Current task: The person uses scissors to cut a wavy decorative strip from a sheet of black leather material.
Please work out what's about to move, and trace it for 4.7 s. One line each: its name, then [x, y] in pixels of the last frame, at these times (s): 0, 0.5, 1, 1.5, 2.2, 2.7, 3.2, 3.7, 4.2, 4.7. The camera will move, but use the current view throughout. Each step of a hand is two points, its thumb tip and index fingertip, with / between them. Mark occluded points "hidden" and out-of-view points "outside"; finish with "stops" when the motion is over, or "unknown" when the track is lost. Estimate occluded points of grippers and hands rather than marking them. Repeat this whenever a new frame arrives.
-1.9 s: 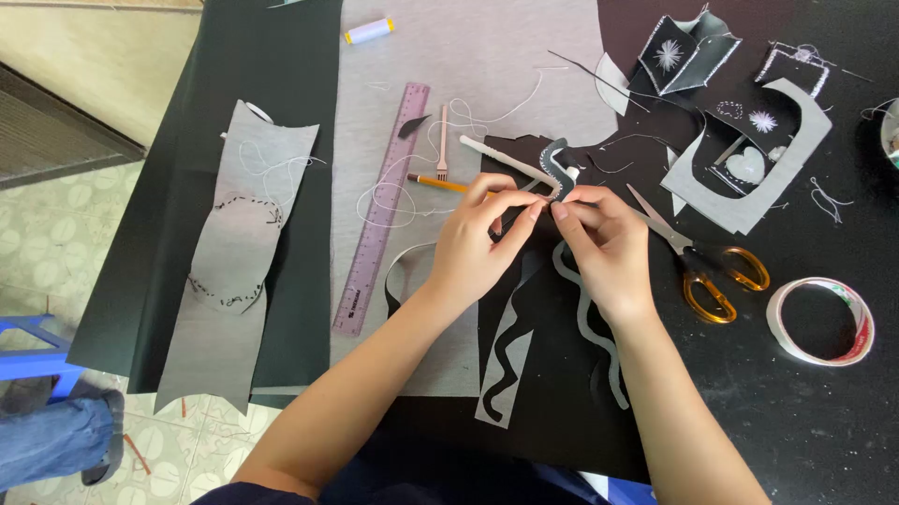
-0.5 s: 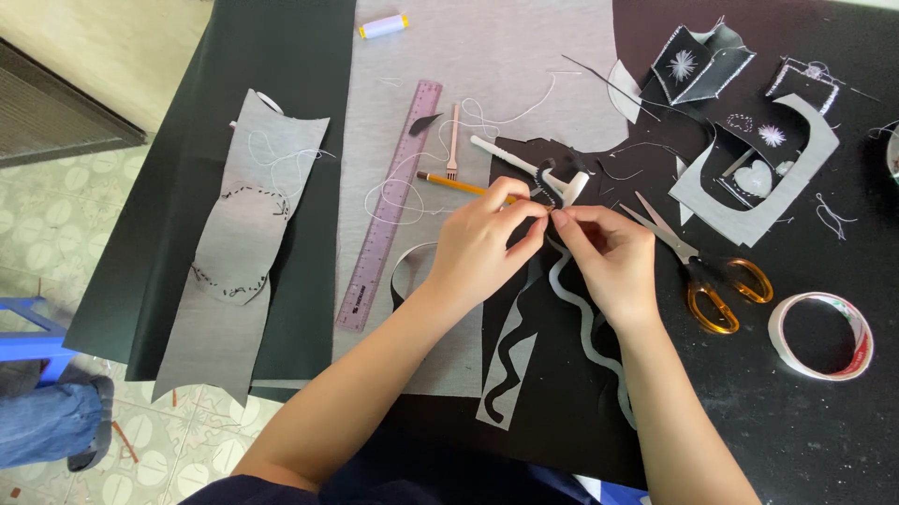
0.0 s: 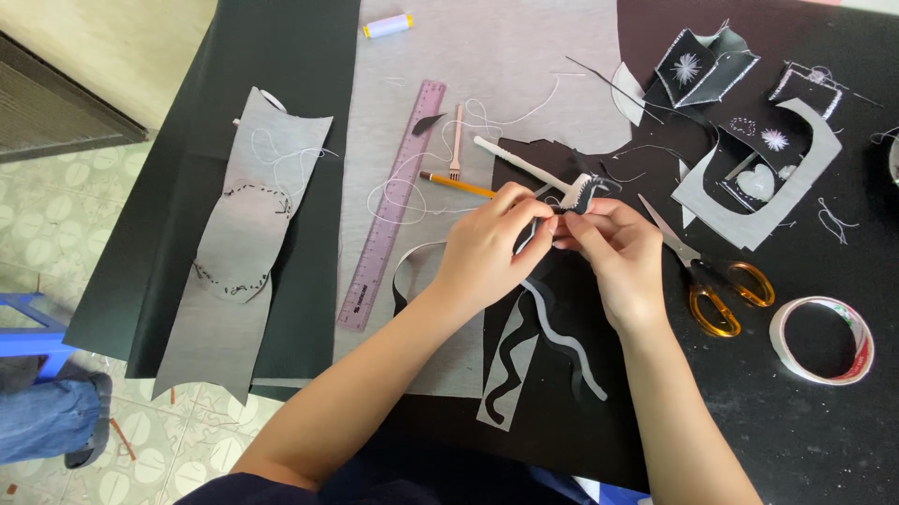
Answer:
left hand: [547, 225]/[548, 223] [548, 215]/[532, 202] [550, 219]/[545, 217] [545, 218]/[542, 225] [534, 222]/[534, 226] [532, 223]/[531, 227] [537, 222]/[531, 232] [538, 216]/[537, 222] stops
right hand: [570, 216]/[574, 213] [576, 212]/[572, 211] [570, 213]/[566, 213] [569, 211]/[568, 227] [565, 228]/[556, 214] [565, 233]/[549, 216] [564, 230]/[551, 209] stops

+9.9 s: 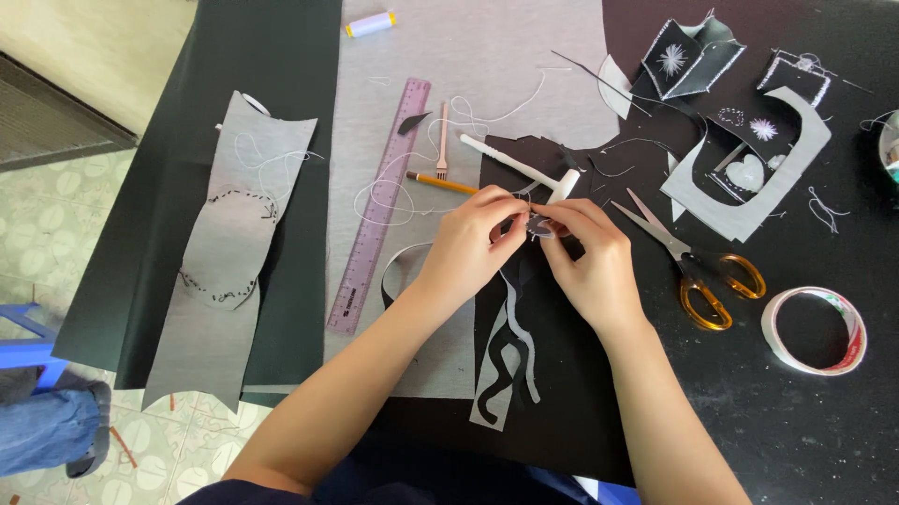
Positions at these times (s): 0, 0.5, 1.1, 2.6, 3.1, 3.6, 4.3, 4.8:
left hand: [523, 215]/[529, 214] [528, 218]/[533, 215] [532, 214]/[535, 206] [526, 216]/[534, 216] [533, 215]/[541, 212] [525, 214]/[534, 213] [532, 219]/[538, 219] [541, 219]/[542, 210]
right hand: [546, 223]/[537, 208] [553, 211]/[550, 220] [547, 208]/[554, 208] [550, 217]/[545, 212] [557, 210]/[552, 210] [550, 212]/[544, 209] [555, 217]/[550, 219] [560, 212]/[555, 214]

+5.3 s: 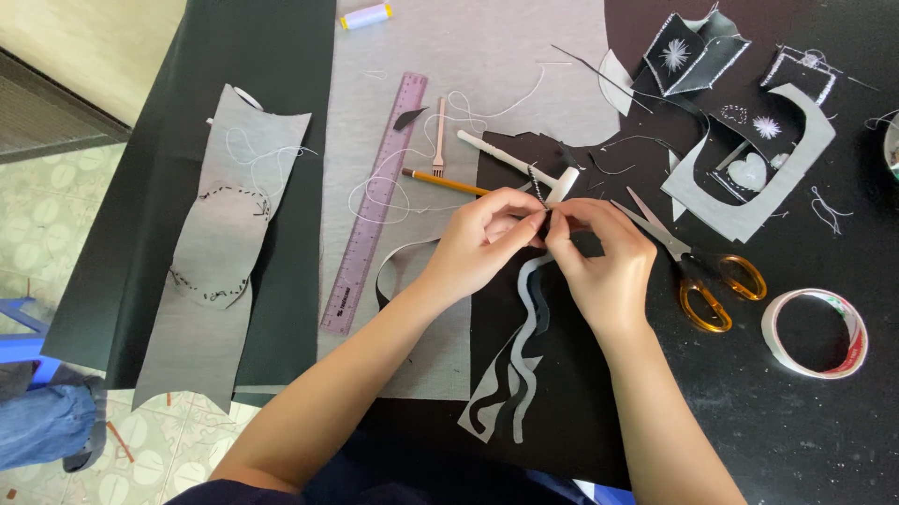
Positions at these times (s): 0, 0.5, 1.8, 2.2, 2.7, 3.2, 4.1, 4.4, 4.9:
wavy black and grey stitched leather strip: [525, 274] [522, 267] [508, 276] [509, 283] [508, 262] [535, 255] [531, 257] [533, 258] [527, 273]
right hand: [557, 208]/[558, 212] [551, 208]/[549, 201] [552, 215]/[547, 215] [557, 211]/[551, 215] [562, 195]/[556, 190] [549, 205]/[554, 202] [546, 206]/[543, 209] [545, 208]/[539, 210] [538, 214]/[541, 215]

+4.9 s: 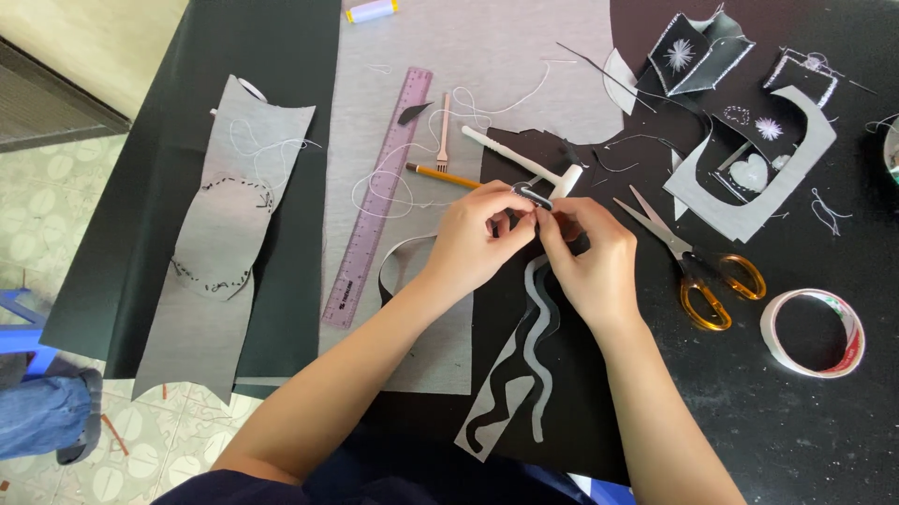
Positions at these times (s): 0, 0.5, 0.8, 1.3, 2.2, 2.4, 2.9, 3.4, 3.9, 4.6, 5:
right hand: [543, 209]/[546, 211] [551, 203]/[548, 211] [566, 197]/[561, 201] [557, 199]/[550, 198] [537, 213]/[536, 206] [542, 214]/[541, 211] [549, 209]/[539, 208] stops

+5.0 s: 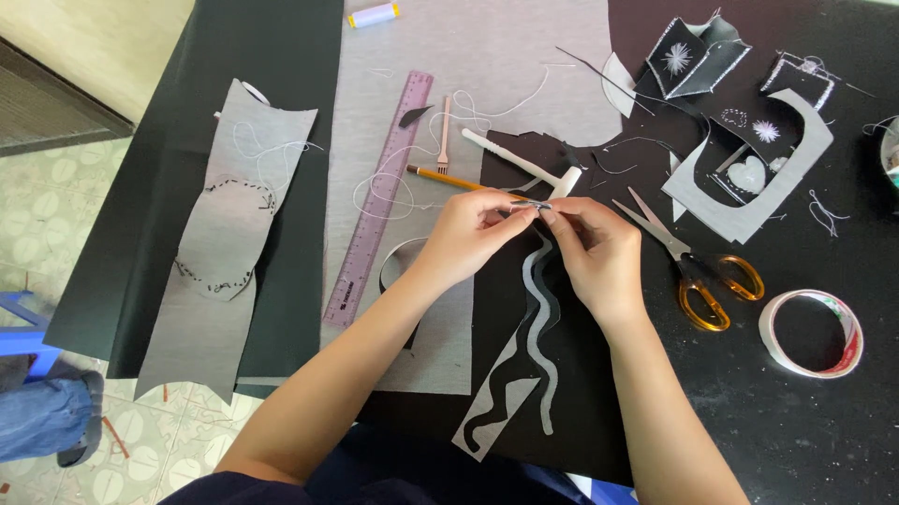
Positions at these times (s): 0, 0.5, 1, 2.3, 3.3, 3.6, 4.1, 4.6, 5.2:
scissors with amber and black handles: [687, 260] [687, 260] [687, 260] [685, 258] [682, 259] [685, 262] [652, 288] stops
left hand: [532, 217]/[534, 209] [538, 213]/[532, 185] [532, 204]/[531, 198] [503, 178]/[507, 151] [509, 187]/[515, 158] [513, 187]/[518, 161] [517, 193]/[523, 169] [524, 193]/[521, 168] [523, 195]/[530, 166]
right hand: [548, 208]/[544, 207] [552, 203]/[551, 202] [562, 201]/[550, 199] [730, 310]/[732, 279] [703, 309]/[706, 302] [704, 312]/[717, 304] [636, 331]/[669, 310] [647, 336]/[664, 302] [666, 332]/[683, 272]

